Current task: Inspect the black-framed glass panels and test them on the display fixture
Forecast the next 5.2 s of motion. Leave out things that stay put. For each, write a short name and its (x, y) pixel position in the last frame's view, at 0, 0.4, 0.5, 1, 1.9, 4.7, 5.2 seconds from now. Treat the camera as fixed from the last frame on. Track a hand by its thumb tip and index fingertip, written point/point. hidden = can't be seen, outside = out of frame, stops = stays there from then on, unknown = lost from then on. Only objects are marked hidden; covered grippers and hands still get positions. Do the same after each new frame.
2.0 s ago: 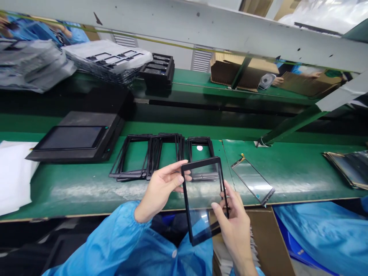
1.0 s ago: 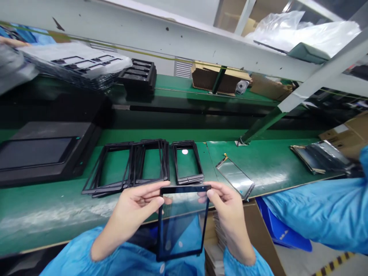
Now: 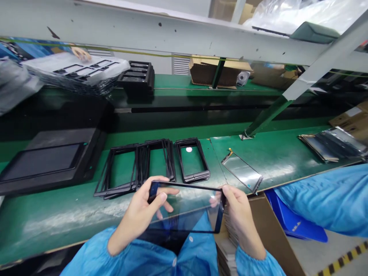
black-framed glass panel: (185, 208) (183, 208) (183, 208) (179, 220) (191, 228) (56, 133) (56, 133)
black-framed glass panel: (241, 171) (241, 171) (241, 171) (241, 171) (241, 171) (233, 193) (199, 215)
thin black plastic bezel: hidden hidden hidden hidden hidden (164, 196) (177, 201)
left hand: (169, 188)/(165, 181) (165, 188)/(160, 177) (169, 191)/(167, 173) (189, 199)/(199, 190) (186, 213)/(192, 191) (143, 167)/(146, 153) (158, 190)/(162, 175)
right hand: (221, 185)/(214, 195) (219, 189)/(213, 186) (216, 192)/(212, 188) (203, 198)/(196, 185) (196, 190)/(191, 193) (236, 198)/(246, 178) (205, 203)/(209, 184)

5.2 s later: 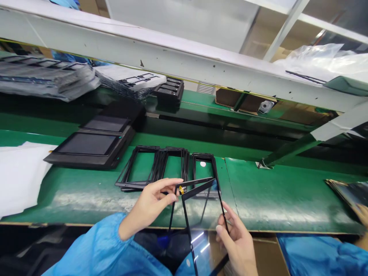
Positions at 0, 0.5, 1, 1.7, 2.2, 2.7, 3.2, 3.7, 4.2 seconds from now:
black-framed glass panel: (208, 234) (207, 236) (209, 236) (198, 225) (197, 223) (194, 223) (198, 233) (202, 235) (204, 221)
thin black plastic bezel: (193, 211) (189, 206) (192, 210) (198, 224) (197, 223) (194, 224) (195, 235) (198, 236) (200, 223)
left hand: (177, 194)/(182, 182) (176, 196)/(181, 182) (178, 198)/(183, 186) (180, 196)/(182, 181) (180, 195)/(181, 180) (181, 195)/(181, 182) (180, 209)/(182, 196) (188, 217)/(196, 202) (186, 204)/(185, 189)
right hand: (218, 222)/(223, 204) (217, 225)/(221, 205) (219, 224)/(222, 206) (210, 225)/(219, 205) (209, 224)/(218, 203) (214, 222)/(220, 203) (219, 201)/(214, 203) (205, 213)/(201, 206) (241, 211)/(229, 216)

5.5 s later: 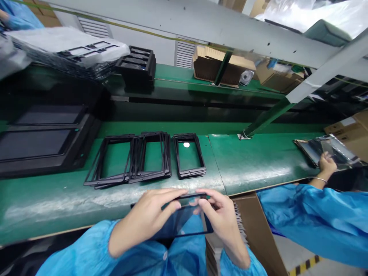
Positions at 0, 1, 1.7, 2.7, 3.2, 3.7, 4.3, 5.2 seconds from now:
black-framed glass panel: (175, 217) (182, 224) (180, 207) (59, 94) (67, 96) stops
black-framed glass panel: hidden hidden hidden hidden hidden (250, 169) (250, 180) (192, 215)
thin black plastic bezel: (175, 217) (184, 224) (180, 207) (57, 93) hidden hidden hidden hidden
thin black plastic bezel: hidden hidden hidden hidden hidden (110, 163) (113, 162) (164, 191)
left hand: (181, 202)/(189, 193) (179, 211)/(186, 184) (167, 189)/(166, 169) (26, 82)/(25, 85) (16, 91)/(12, 91) (77, 102)/(84, 103) (128, 136)/(128, 135) (144, 174)/(149, 155)
right hand: (195, 199)/(191, 191) (190, 196)/(186, 204) (208, 191)/(206, 190) unknown

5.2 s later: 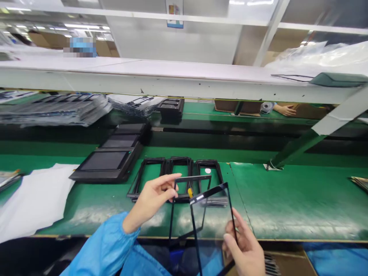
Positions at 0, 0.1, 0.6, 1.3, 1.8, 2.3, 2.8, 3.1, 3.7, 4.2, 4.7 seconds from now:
black-framed glass panel: (214, 234) (207, 233) (203, 237) (205, 238) (205, 238) (199, 229) (198, 223) (197, 221) stops
thin black plastic bezel: (190, 209) (192, 211) (193, 211) (197, 215) (197, 218) (200, 227) (204, 227) stops
left hand: (177, 190)/(180, 175) (179, 196)/(183, 181) (180, 199)/(183, 184) (182, 200)/(185, 186) (182, 200)/(185, 185) (184, 202)/(187, 187) (185, 202)/(188, 187) (186, 200)/(188, 185) stops
right hand: (226, 229)/(233, 211) (219, 227)/(225, 210) (215, 228)/(223, 210) stops

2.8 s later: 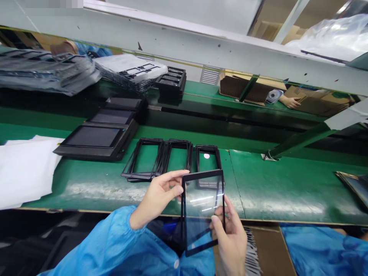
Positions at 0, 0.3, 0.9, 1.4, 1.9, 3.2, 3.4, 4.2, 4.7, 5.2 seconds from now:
black-framed glass panel: (204, 212) (204, 211) (204, 210) (204, 212) (203, 211) (200, 223) (201, 222) (203, 214) (200, 215) (198, 221)
thin black plastic bezel: (202, 211) (203, 210) (203, 209) (203, 211) (202, 211) (200, 223) (201, 222) (203, 214) (200, 215) (198, 221)
left hand: (186, 187)/(189, 172) (187, 186)/(189, 170) (187, 184)/(188, 169) (187, 185)/(188, 169) (186, 185)/(187, 169) (187, 199)/(189, 184) (186, 197)/(189, 186) (190, 189)/(186, 181) (192, 191)/(197, 174) (210, 208)/(218, 207)
right hand: (214, 214)/(225, 197) (213, 213)/(223, 196) (213, 213)/(223, 196) (214, 213)/(222, 195) (213, 213)/(222, 196) (226, 195)/(222, 192) (228, 194)/(223, 192) (242, 202)/(232, 211) (233, 208)/(228, 202) (218, 210)/(213, 198)

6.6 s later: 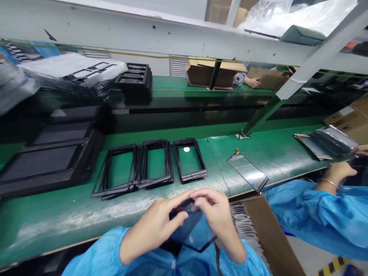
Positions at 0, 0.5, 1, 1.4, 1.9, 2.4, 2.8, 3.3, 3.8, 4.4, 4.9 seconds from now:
black-framed glass panel: (190, 226) (186, 204) (180, 215) (191, 193) (199, 193) (201, 191) (203, 189) (197, 200) (212, 186) (213, 191) (202, 199)
thin black plastic bezel: (190, 226) (186, 204) (180, 215) (191, 193) (199, 193) (201, 191) (203, 189) (197, 200) (212, 186) (213, 191) (202, 199)
left hand: (185, 212)/(192, 191) (163, 187)/(158, 168) (170, 196)/(179, 193) (174, 192)/(179, 182) (182, 213)/(190, 189) (183, 210)/(192, 193) (189, 220)/(192, 189) (189, 195)/(190, 167) (184, 190)/(189, 185) (178, 183)/(186, 182) (190, 185)/(197, 180)
right hand: (201, 192)/(195, 195) (217, 190)/(214, 185) (208, 195)/(207, 191) (208, 186)/(211, 169) (205, 188)/(214, 171) (208, 186)/(216, 170) (208, 184)/(222, 170) (205, 193)/(215, 175) (217, 189)/(219, 179) (214, 199)/(213, 192) (202, 207)/(200, 200)

